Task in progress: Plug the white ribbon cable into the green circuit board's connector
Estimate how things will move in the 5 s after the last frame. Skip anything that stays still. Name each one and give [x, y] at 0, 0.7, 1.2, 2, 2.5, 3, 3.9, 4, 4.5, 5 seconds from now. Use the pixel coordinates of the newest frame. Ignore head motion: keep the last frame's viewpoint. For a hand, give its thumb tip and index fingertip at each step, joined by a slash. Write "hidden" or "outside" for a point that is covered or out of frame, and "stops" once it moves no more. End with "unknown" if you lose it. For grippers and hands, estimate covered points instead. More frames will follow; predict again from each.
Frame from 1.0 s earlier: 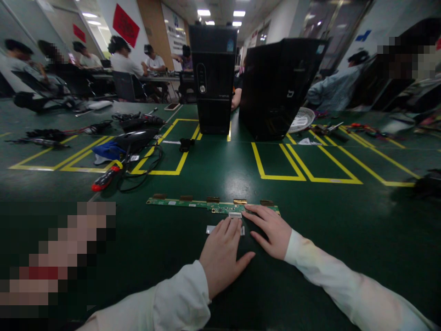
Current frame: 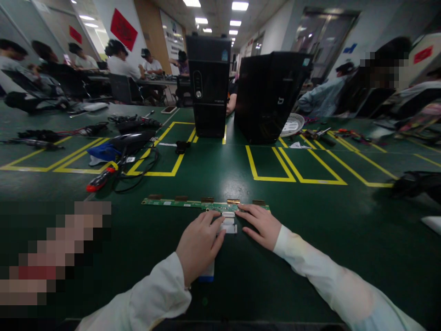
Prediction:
long green circuit board: [207, 205] [204, 209] [221, 212] [315, 216] hidden hidden [374, 204] stops
white ribbon cable: [223, 228] [209, 242] [227, 243] [323, 243] hidden hidden [358, 217] [358, 217] [314, 215] [235, 223]
left hand: [223, 230]/[226, 218] [174, 255]/[176, 238] stops
right hand: [244, 228]/[236, 213] [237, 239]/[228, 219] [254, 246]/[245, 223] [354, 262]/[342, 235] unknown

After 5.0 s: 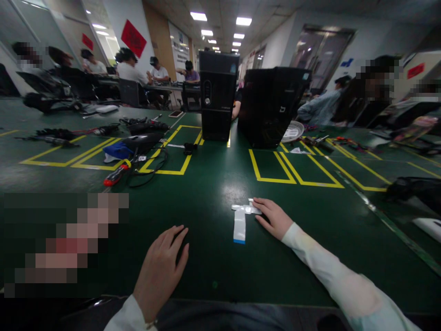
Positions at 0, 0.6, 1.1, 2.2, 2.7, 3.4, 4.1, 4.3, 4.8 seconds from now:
long green circuit board: [369, 203] [369, 203] [369, 203] [366, 202] [327, 200] [323, 203] [252, 192] [236, 190] [215, 192]
white ribbon cable: [240, 218] [204, 239] [202, 244] stops
right hand: [258, 216]/[252, 205] [229, 244]/[221, 223] [228, 247]/[219, 224] [357, 210]/[370, 215] [345, 212]/[340, 207] [363, 211]/[378, 215] [292, 213]/[296, 195] [279, 216]/[278, 198] [261, 214]/[258, 195]

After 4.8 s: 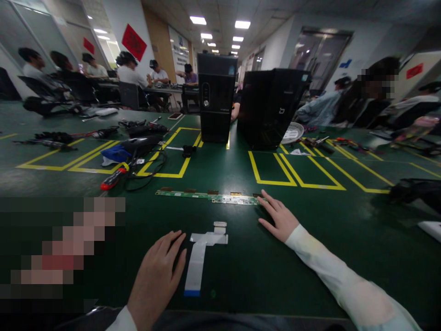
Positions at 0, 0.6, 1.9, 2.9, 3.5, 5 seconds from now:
white ribbon cable: [199, 251] [199, 251] [216, 239] [218, 228] stops
left hand: [184, 252]/[184, 235] [185, 254]/[187, 237] [217, 258]/[227, 237] [233, 240]/[239, 227] [233, 239]/[238, 226] [234, 236]/[238, 224]
right hand: [260, 218]/[257, 198] [243, 216]/[239, 202] [245, 227]/[237, 210] unknown

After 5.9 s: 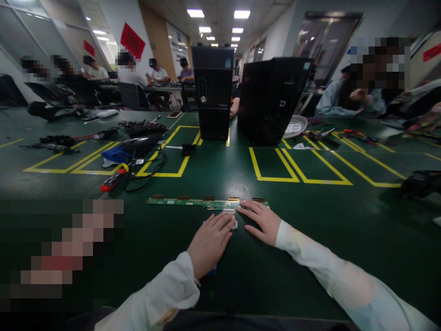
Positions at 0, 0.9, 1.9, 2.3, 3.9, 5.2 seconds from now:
long green circuit board: [209, 203] [209, 204] [207, 202] [206, 202] hidden [380, 201]
white ribbon cable: [219, 225] [215, 237] [213, 237] [213, 237] hidden [364, 215]
left hand: [230, 232]/[237, 221] [216, 230]/[221, 216] [186, 250]/[191, 229] stops
right hand: [246, 226]/[238, 209] [246, 226]/[238, 210] [239, 232]/[228, 218] [239, 232]/[229, 217] unknown

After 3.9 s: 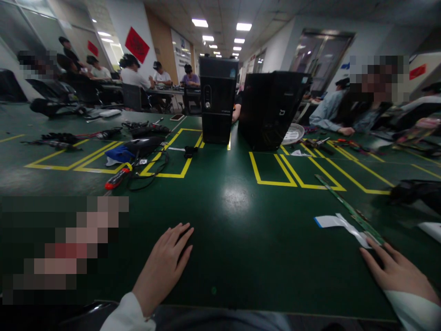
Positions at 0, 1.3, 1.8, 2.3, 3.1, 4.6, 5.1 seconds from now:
white ribbon cable: hidden [357, 220] [326, 216] [240, 219] [203, 236] [201, 243] [201, 243]
left hand: [190, 247]/[195, 229] [189, 247]/[195, 228] [190, 247]/[195, 228] [190, 246]/[195, 229] [181, 239]/[181, 225] stops

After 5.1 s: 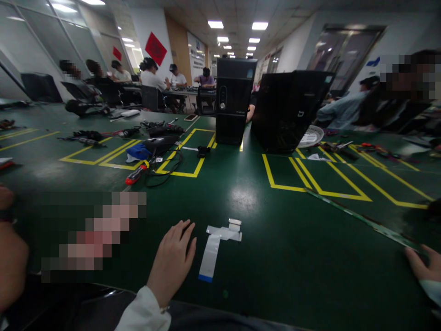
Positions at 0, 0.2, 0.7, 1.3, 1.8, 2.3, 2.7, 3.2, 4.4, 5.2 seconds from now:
long green circuit board: hidden hidden [311, 210] [242, 208] [222, 207] [223, 207] [224, 206] stops
white ribbon cable: [214, 244] [214, 244] [214, 244] [214, 244] [214, 244] [214, 244] [218, 236] [218, 236] [222, 234] [222, 232]
left hand: [194, 239]/[194, 224] [195, 239]/[194, 224] [195, 239]/[195, 225] [195, 239]/[195, 224] [195, 239]/[195, 224] [195, 240]/[195, 225] [220, 247]/[227, 232] [243, 251]/[243, 231] [251, 248]/[247, 227] [249, 245]/[249, 227]

